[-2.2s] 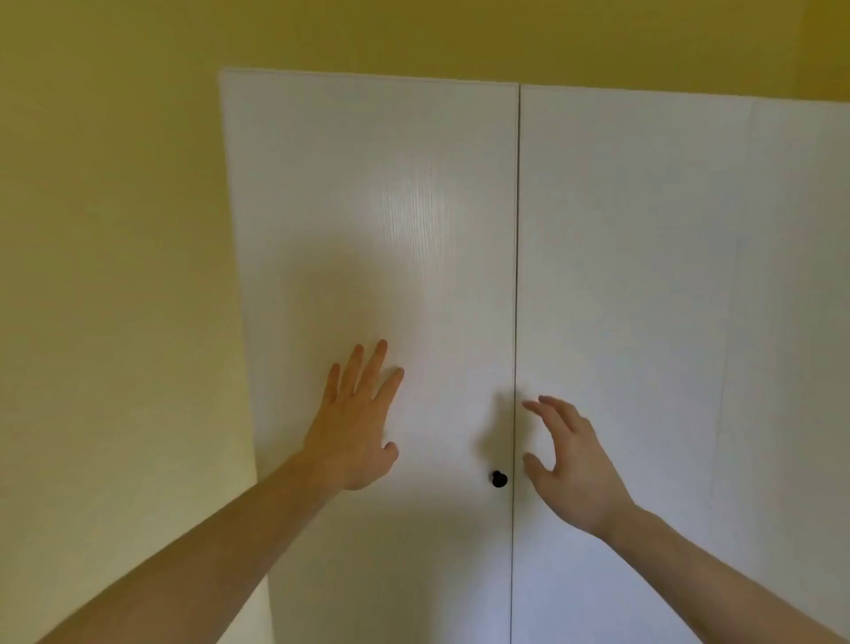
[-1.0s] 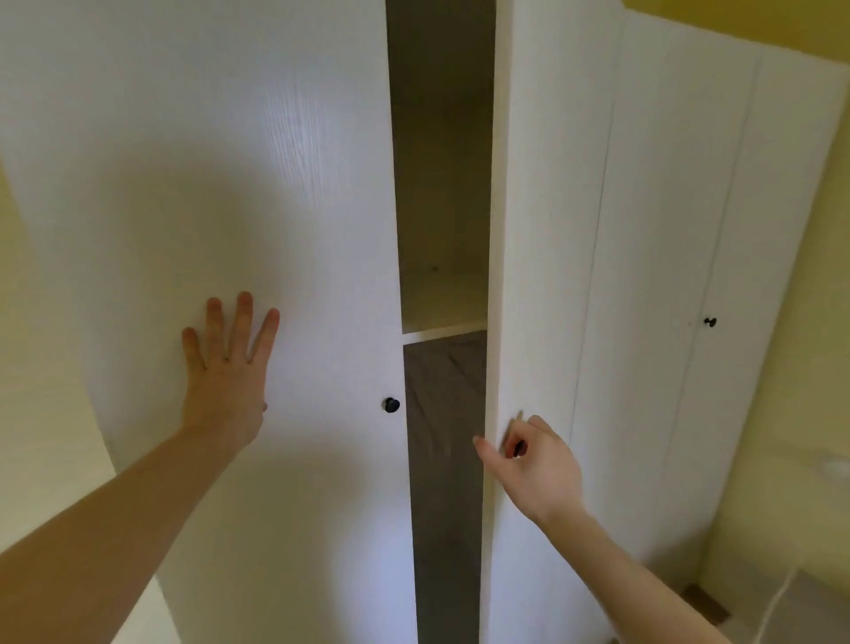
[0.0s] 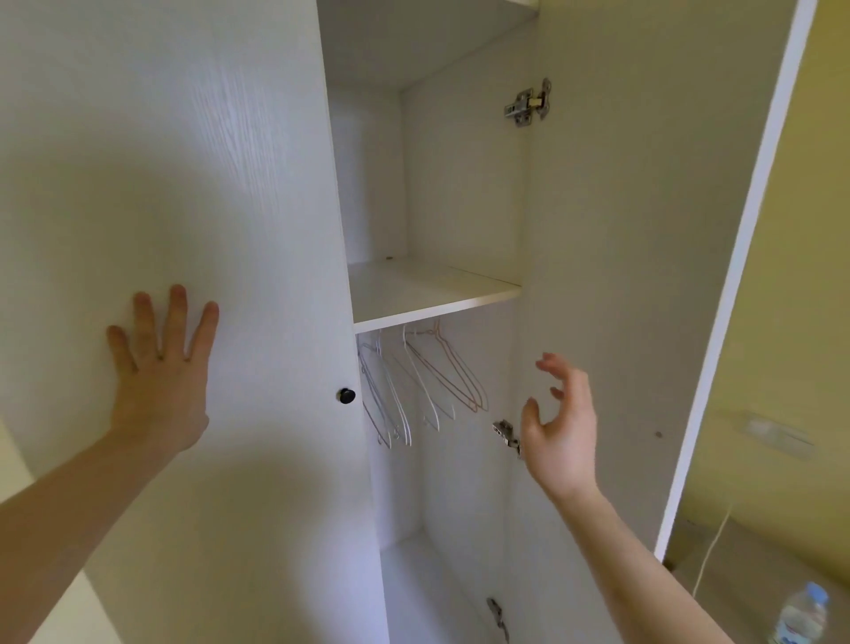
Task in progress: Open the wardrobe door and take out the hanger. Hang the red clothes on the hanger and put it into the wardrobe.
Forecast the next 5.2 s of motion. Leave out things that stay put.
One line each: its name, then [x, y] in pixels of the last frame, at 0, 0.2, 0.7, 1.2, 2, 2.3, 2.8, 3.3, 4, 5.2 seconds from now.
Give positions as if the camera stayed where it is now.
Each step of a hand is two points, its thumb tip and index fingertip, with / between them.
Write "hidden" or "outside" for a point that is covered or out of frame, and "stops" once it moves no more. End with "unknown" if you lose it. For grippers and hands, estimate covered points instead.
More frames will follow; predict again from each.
white wire hanger: hidden hidden hidden [468, 370] [440, 375] [439, 375] [475, 367] [477, 511] outside outside
left hand: [184, 421]/[200, 314] [182, 420]/[199, 313] [313, 384]/[288, 287] [314, 379]/[284, 287] [315, 378]/[284, 287] [315, 379]/[285, 289] [321, 376]/[285, 287] [318, 404]/[302, 319] outside outside
right hand: [537, 404]/[540, 365] [504, 425]/[498, 399] [501, 403]/[498, 383] [473, 389]/[473, 386] [451, 392]/[444, 397] [449, 388]/[443, 396] [484, 392]/[480, 402] [493, 534]/[496, 546] outside outside

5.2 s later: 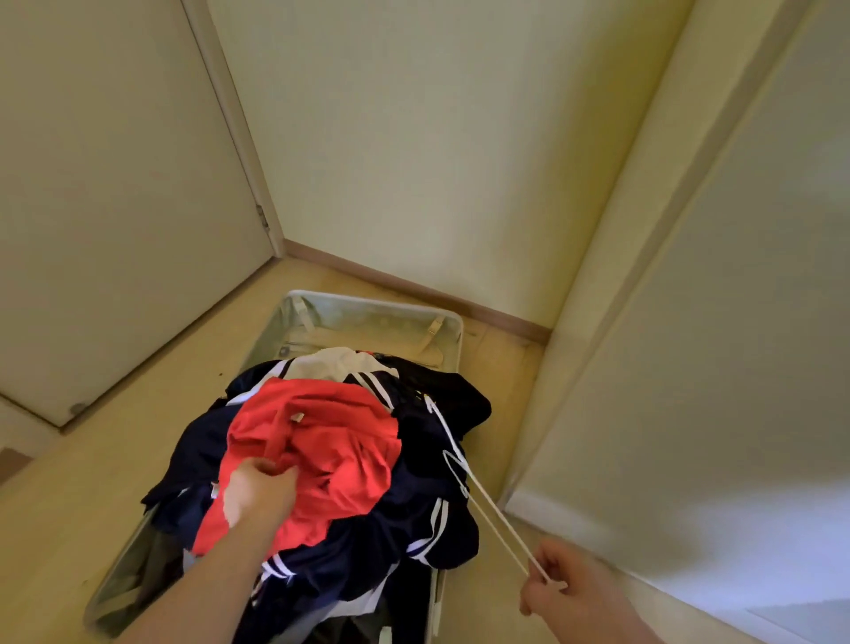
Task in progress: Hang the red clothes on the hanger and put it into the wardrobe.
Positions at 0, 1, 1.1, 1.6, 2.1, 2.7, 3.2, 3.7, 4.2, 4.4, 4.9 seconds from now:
red polo shirt: [312, 458] hidden hidden outside outside outside outside hidden hidden hidden hidden

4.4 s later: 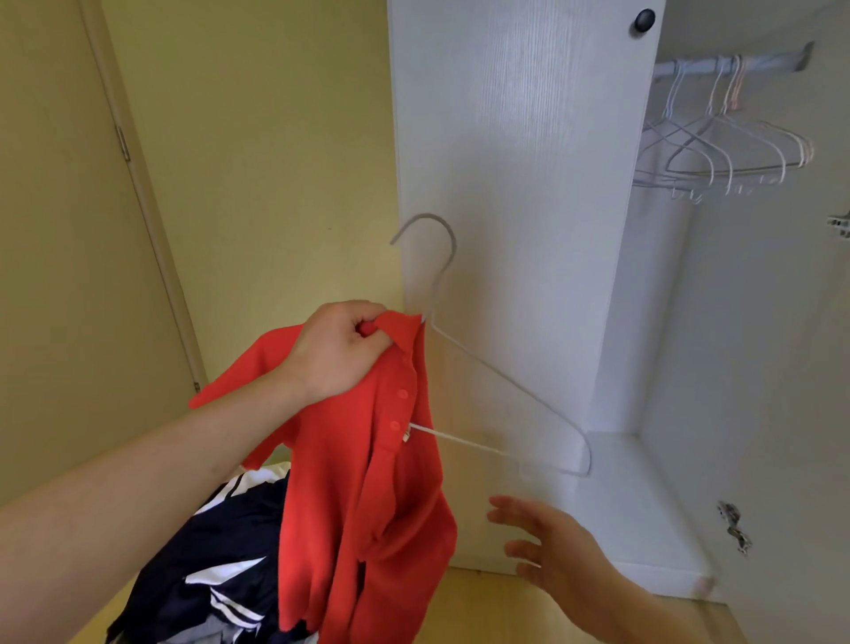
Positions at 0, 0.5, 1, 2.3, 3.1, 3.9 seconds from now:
white wire hanger: [428, 372] [416, 358] [403, 408] [433, 358] [483, 355] [536, 217]
red polo shirt: [359, 471] [366, 468] [396, 508] [432, 451] [498, 470] [639, 345]
left hand: [396, 321]/[374, 343] [374, 318]/[352, 338] [368, 400]/[343, 415] [390, 341]/[383, 369] [504, 400]/[505, 387] [547, 232]/[515, 252]
right hand: [509, 508]/[488, 506] [444, 554]/[444, 509] [548, 444]/[555, 452] [495, 381]/[483, 347] [514, 360]/[509, 367] [737, 252]/[762, 307]

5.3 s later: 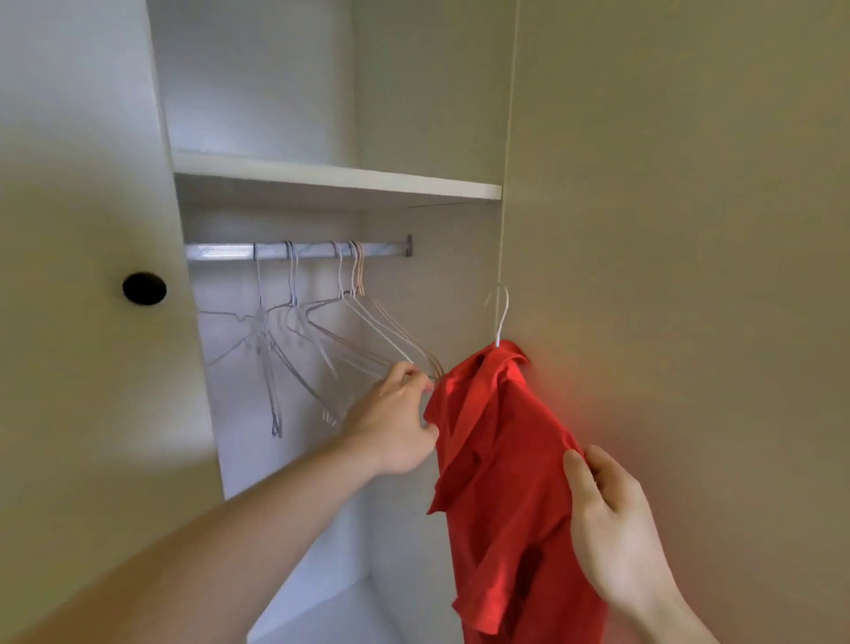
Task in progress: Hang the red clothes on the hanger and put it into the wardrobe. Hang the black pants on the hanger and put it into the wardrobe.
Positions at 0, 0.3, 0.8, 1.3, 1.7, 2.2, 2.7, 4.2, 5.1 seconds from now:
white wire hanger: [499, 359] [478, 286] [444, 222] hidden hidden hidden hidden [375, 251] hidden
red polo shirt: [511, 498] [492, 494] [465, 443] [428, 443] [409, 452] [397, 426] stops
pink wire hanger: [392, 332] [378, 325] [365, 344] [335, 357] [315, 363] [336, 358] [335, 357] outside outside
bunch of wire hangers: [325, 345] [331, 331] [324, 344] [308, 356] [293, 364] [306, 353] [307, 364] [338, 361] [338, 361]
left hand: [432, 419]/[434, 386] [422, 367]/[428, 352] [374, 358]/[381, 354] [333, 361]/[345, 357] [291, 382]/[315, 364] [346, 355]/[360, 324] [335, 340]/[333, 348] unknown
right hand: [569, 451]/[581, 496] [557, 377]/[563, 407] [509, 304]/[514, 324] [446, 266]/[447, 280] [440, 339]/[440, 342] [347, 328]/[342, 336] [342, 327]/[333, 334] outside outside

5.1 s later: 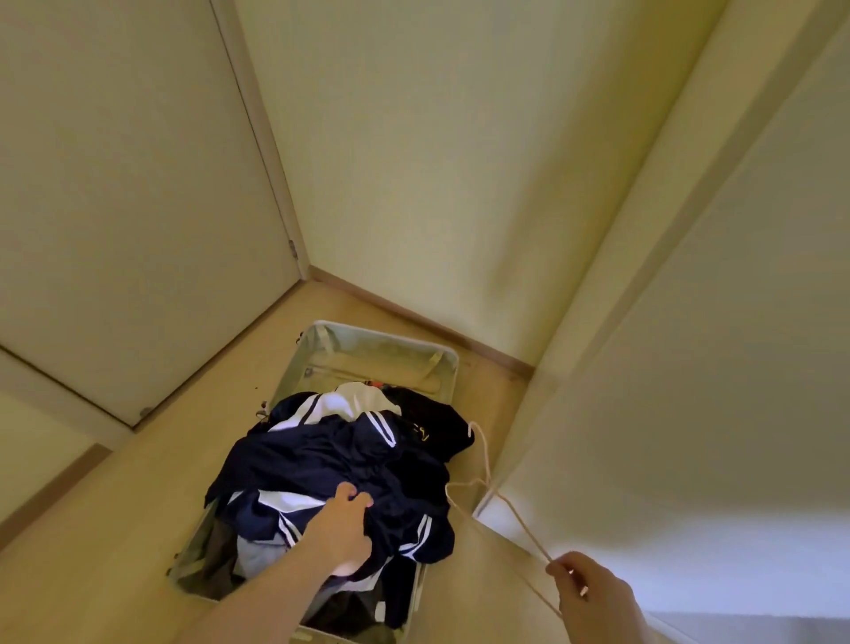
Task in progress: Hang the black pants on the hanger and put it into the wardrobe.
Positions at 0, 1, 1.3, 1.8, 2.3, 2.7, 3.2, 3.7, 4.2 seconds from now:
pink wire hanger: [498, 524] [505, 595] outside outside outside outside outside outside outside
black shorts with white stripes: [385, 511] [398, 571] outside outside outside outside outside outside outside
left hand: [363, 533]/[370, 499] [392, 548]/[383, 534] [384, 629]/[393, 616] outside outside outside outside outside [419, 641]/[397, 619]
right hand: [552, 574]/[546, 586] outside outside outside outside outside outside outside outside

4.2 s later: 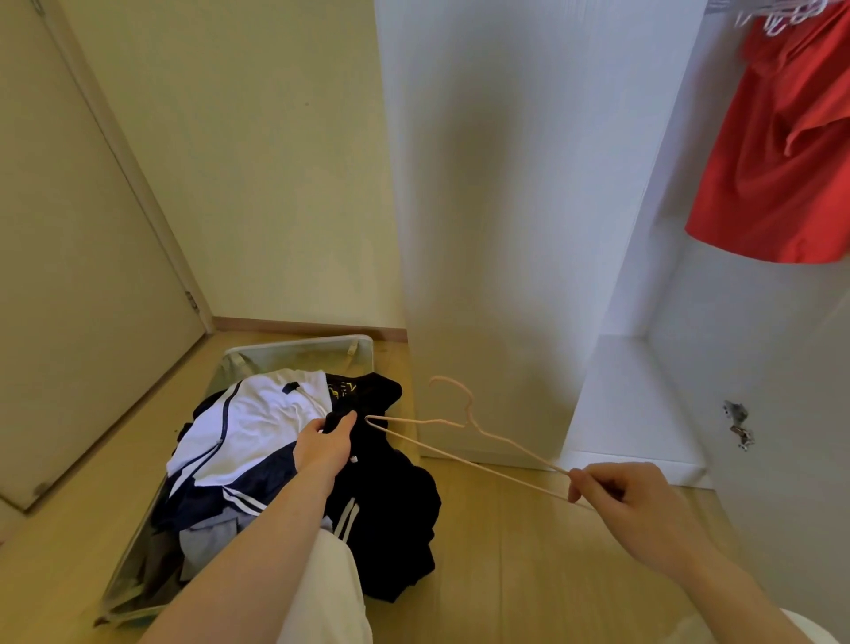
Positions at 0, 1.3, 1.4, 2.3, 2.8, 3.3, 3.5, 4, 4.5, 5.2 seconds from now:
pink wire hanger: [471, 445] [464, 461] [461, 458] [431, 403] [422, 419] [449, 439] [458, 448] [472, 476] [441, 464] [425, 437]
black shorts with white stripes: [385, 511] [408, 496] [403, 488] [401, 487] [410, 490] [453, 503] [452, 511] [446, 530] [445, 546] [425, 518]
left hand: [352, 409]/[336, 423] [415, 423]/[424, 417] [411, 418]/[420, 413] [376, 402]/[388, 401] [371, 410]/[380, 407] [393, 430]/[400, 426] [410, 445]/[416, 443] [415, 477]/[401, 486] [393, 456]/[375, 469] [370, 424]/[357, 440]
right hand: [573, 473]/[575, 508] [529, 476]/[545, 524] [542, 460]/[526, 495] [447, 494]/[445, 461] [505, 495]/[510, 462] [568, 500]/[581, 455] [580, 501]/[583, 453] [563, 518]/[580, 466] [571, 507]/[561, 456] [547, 535]/[553, 484]

